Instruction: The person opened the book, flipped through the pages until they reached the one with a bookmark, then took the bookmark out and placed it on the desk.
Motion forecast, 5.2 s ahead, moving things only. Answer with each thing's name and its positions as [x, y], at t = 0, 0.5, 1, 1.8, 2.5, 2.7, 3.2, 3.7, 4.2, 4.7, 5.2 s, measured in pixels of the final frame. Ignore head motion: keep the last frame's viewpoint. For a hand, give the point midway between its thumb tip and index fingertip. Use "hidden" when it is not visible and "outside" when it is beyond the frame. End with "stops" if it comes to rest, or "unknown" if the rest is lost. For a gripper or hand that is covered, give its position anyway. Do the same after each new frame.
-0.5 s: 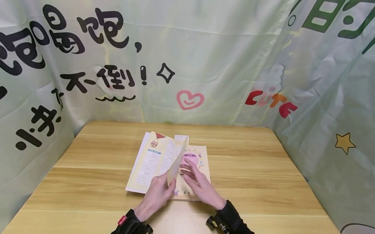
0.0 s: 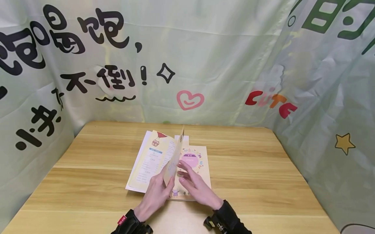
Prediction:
left hand: [176, 171] [170, 165] [160, 160] [153, 162] [160, 175] [164, 177] [177, 188] [182, 199] stops
right hand: [182, 171] [177, 172] [175, 174] [168, 184] [167, 189] [171, 187] [195, 197] [197, 198] [197, 197] [198, 195] [198, 192]

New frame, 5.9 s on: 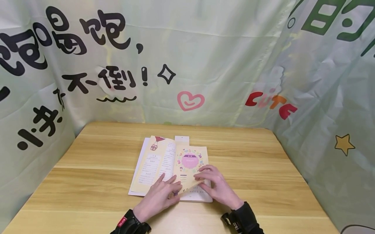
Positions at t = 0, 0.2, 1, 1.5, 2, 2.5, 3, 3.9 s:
left hand: [182, 199] [181, 198] [182, 191] [183, 187] [184, 180] [181, 178] [177, 175] [160, 162]
right hand: [200, 184] [200, 181] [200, 171] [198, 170] [196, 165] [190, 165] [184, 166] [176, 175]

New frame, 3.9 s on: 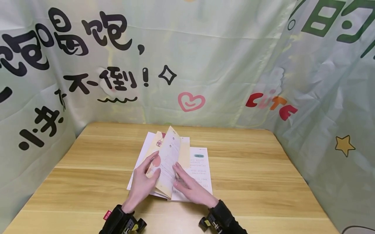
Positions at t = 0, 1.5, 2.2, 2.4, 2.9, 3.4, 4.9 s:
left hand: [161, 162] [164, 173] [176, 176] [177, 177] [179, 179] unknown
right hand: [176, 175] [173, 182] [197, 155] [197, 153] [196, 152] [197, 152] [190, 161]

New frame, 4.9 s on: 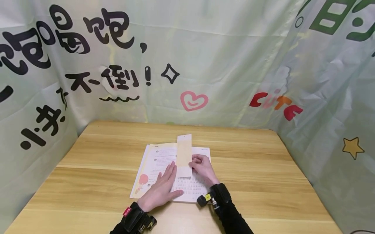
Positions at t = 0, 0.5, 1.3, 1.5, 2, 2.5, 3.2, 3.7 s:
beige and white paper bookmark: [184, 156] [185, 156] [197, 157] [201, 156] [211, 155] [218, 153] stops
right hand: [192, 162] [194, 163] [206, 162] [211, 161] [221, 161] [230, 159] stops

